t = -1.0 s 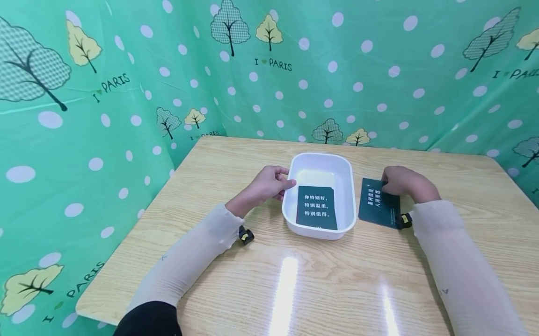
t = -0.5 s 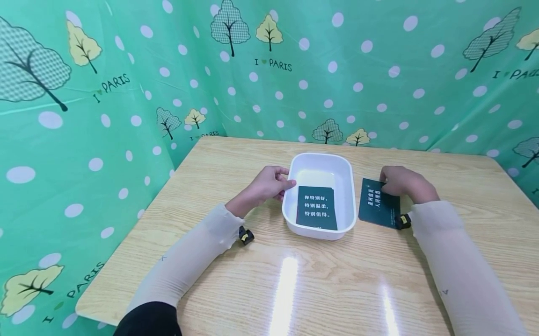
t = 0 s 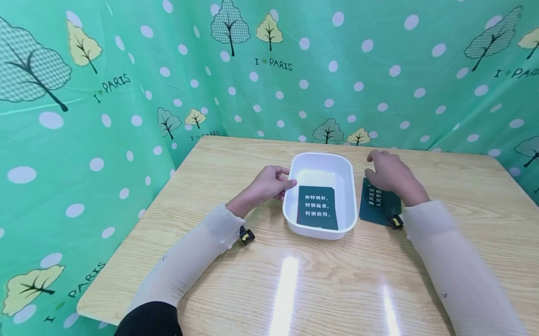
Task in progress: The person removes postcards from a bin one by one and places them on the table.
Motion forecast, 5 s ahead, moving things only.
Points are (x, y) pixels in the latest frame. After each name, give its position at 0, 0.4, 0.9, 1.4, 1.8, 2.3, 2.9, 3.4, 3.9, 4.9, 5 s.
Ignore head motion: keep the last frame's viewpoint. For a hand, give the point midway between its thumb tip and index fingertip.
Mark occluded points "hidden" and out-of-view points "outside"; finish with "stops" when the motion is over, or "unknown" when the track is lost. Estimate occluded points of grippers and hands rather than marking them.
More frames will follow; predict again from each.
dark green postcard with three lines of text: (317, 207) (317, 207) (317, 207) (317, 207) (316, 207) (317, 206) (316, 205) (316, 202) (316, 201) (324, 188) (327, 183)
right hand: (367, 165) (341, 165) (317, 181) (309, 193) (310, 200) (311, 200) (311, 196) (311, 189) (314, 179) (330, 163) (334, 159)

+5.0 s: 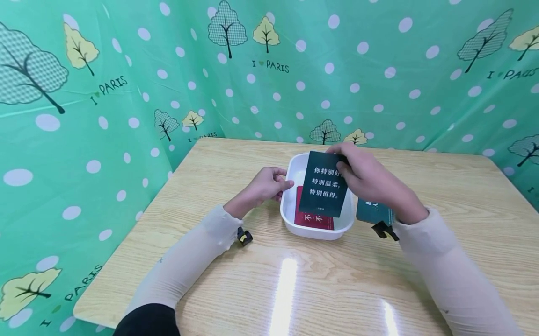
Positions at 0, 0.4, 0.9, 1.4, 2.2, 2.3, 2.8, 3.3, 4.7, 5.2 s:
dark green postcard with three lines of text: (324, 184) (342, 165) (371, 154) (384, 161) (381, 189) (379, 192) (377, 196) stops
right hand: (331, 159) (355, 140) (390, 126) (399, 133) (387, 163) (386, 165) (376, 178) (373, 183) (363, 171) (339, 161)

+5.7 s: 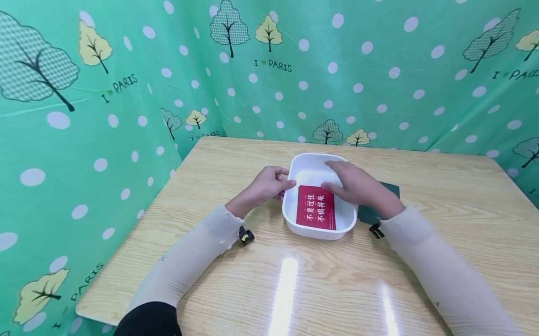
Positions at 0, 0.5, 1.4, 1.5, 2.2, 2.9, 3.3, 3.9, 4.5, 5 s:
red postcard with white text: (316, 207) (316, 207) (317, 209) (317, 209) (317, 206) (317, 204) (318, 204) (320, 201) (336, 172) (373, 147)
right hand: (322, 177) (314, 192) (314, 204) (313, 204) (314, 198) (316, 190) (319, 185) (325, 178) (353, 148) (399, 124)

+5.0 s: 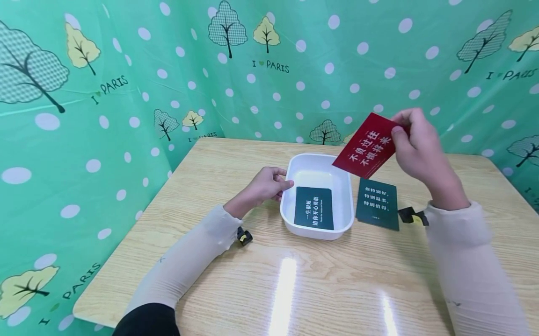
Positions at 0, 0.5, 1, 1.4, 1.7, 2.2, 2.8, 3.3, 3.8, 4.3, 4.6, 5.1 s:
red postcard with white text: (369, 146) (392, 149) (390, 172) (382, 187) (380, 194) (377, 198) stops
right hand: (394, 123) (417, 122) (401, 145) (389, 161) (385, 173) (380, 182) (379, 186) (377, 187) (373, 179) (355, 163) (339, 162) (320, 177)

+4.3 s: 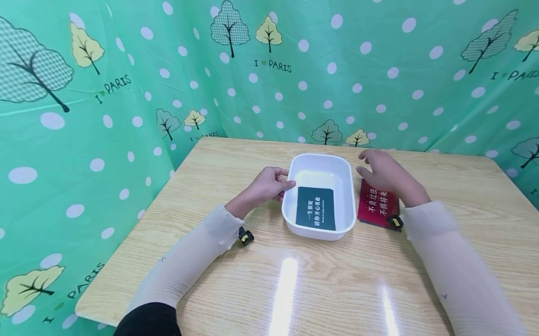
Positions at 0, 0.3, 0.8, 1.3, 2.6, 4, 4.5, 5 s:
dark green postcard with large text and a small caption: (316, 208) (316, 208) (316, 208) (316, 208) (316, 206) (316, 201) (316, 199) (319, 195)
right hand: (357, 163) (341, 163) (322, 177) (312, 190) (312, 202) (312, 192) (314, 179) (322, 167)

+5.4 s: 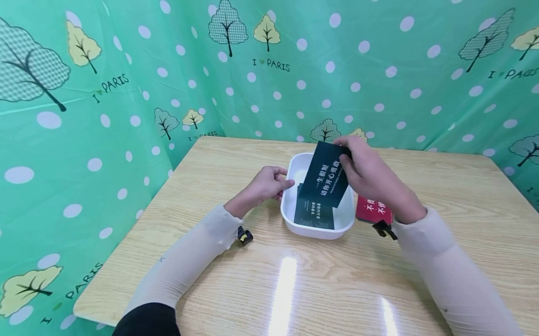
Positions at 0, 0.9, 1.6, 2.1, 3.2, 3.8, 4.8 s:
dark green postcard with large text and a small caption: (327, 174) (377, 145) (386, 164) (383, 181) (378, 199) (377, 201) (377, 203)
right hand: (336, 150) (399, 119) (402, 134) (388, 151) (371, 181) (370, 184) (368, 176)

